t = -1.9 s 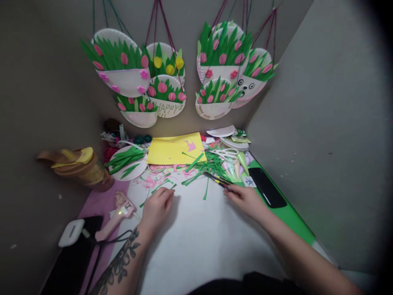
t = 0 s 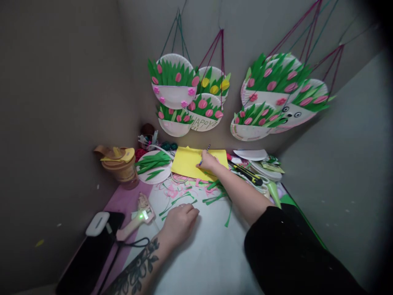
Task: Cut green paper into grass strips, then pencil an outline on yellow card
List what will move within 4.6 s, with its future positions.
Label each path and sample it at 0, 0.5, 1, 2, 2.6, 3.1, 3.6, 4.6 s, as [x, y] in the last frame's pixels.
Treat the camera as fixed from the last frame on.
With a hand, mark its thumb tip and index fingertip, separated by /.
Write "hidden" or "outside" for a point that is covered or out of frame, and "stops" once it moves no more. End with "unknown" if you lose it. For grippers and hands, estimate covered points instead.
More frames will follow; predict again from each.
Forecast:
blue pencil: [204, 157] [257, 183] [231, 172] [204, 159] [193, 172] [194, 175] [267, 223] [256, 232]
small yellow card with jagged edge: [194, 163] [242, 154] [217, 239] [212, 241] [213, 245] [211, 244] [213, 229] [212, 224]
pink paper with cut-outs: [217, 162] [217, 162] [217, 162] [195, 152] [196, 164] [198, 165] [201, 163] [201, 163]
left hand: [194, 215]/[197, 215] [198, 210]/[192, 191] [199, 222]/[208, 215] [192, 225]/[197, 221] [193, 228]/[197, 223] [192, 226]/[196, 223] [190, 213]/[199, 207] [208, 256]/[219, 241]
right hand: [198, 165]/[202, 156] [240, 178]/[249, 180] unknown

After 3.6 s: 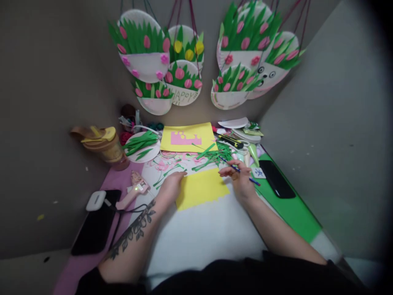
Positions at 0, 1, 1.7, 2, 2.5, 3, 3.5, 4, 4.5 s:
blue pencil: [241, 172] [234, 183] [215, 179] [209, 173] [205, 170] [234, 186] [228, 184] stops
small yellow card with jagged edge: [200, 188] [199, 185] [197, 185] [199, 184] [196, 181] [201, 179] stops
left hand: [179, 179]/[187, 174] [197, 209]/[205, 197] [195, 200]/[200, 195] [198, 206]/[201, 191] [195, 199]/[197, 189] [187, 183]/[195, 183] [188, 185]/[198, 184] stops
right hand: [245, 165]/[228, 165] [228, 172]/[215, 174] [206, 170]/[205, 172] [201, 167]/[201, 167] [197, 163]/[200, 163] [215, 180]/[211, 185] [209, 184]/[213, 184] [210, 185]/[212, 186] [209, 185]/[211, 187]

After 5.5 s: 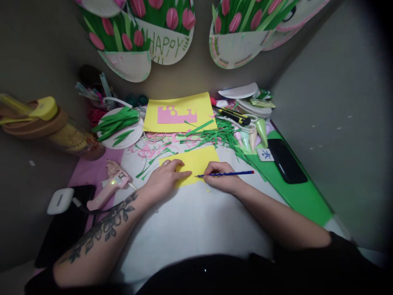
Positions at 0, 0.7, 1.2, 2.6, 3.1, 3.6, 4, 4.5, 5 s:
blue pencil: [225, 175] [226, 172] [233, 170] [231, 172] [232, 171] [232, 173] [231, 173] [231, 173] [227, 171]
left hand: [178, 177]/[191, 174] [179, 177]/[191, 174] [179, 177]/[191, 174] [178, 177]/[191, 174] [178, 176]/[191, 174] [178, 176]/[191, 174] [178, 176]/[191, 174] [176, 172]/[187, 167] [177, 173]/[188, 169]
right hand: [205, 176]/[207, 178] [209, 178]/[210, 180] [213, 175]/[216, 177] [212, 174]/[214, 175] [213, 175]/[215, 176] [212, 177]/[214, 178] [212, 178]/[213, 180] [212, 178]/[213, 179] [207, 173]/[209, 174]

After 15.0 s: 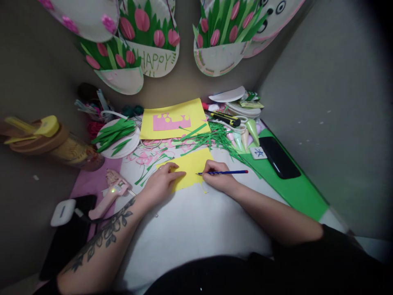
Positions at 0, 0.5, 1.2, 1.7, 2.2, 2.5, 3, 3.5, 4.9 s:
left hand: [175, 178]/[185, 174] [175, 178]/[185, 174] [175, 178]/[185, 174] [174, 178]/[185, 174] [168, 171]/[172, 157] [165, 169]/[166, 158] [165, 168]/[163, 160] [169, 173]/[175, 171] [168, 181]/[182, 174]
right hand: [206, 175]/[208, 176] [206, 173]/[208, 175] [206, 174]/[209, 175] [206, 176]/[210, 177] [204, 165]/[204, 171] [205, 164]/[203, 168] [202, 173]/[202, 170] [200, 175]/[201, 175] [201, 178]/[200, 179]

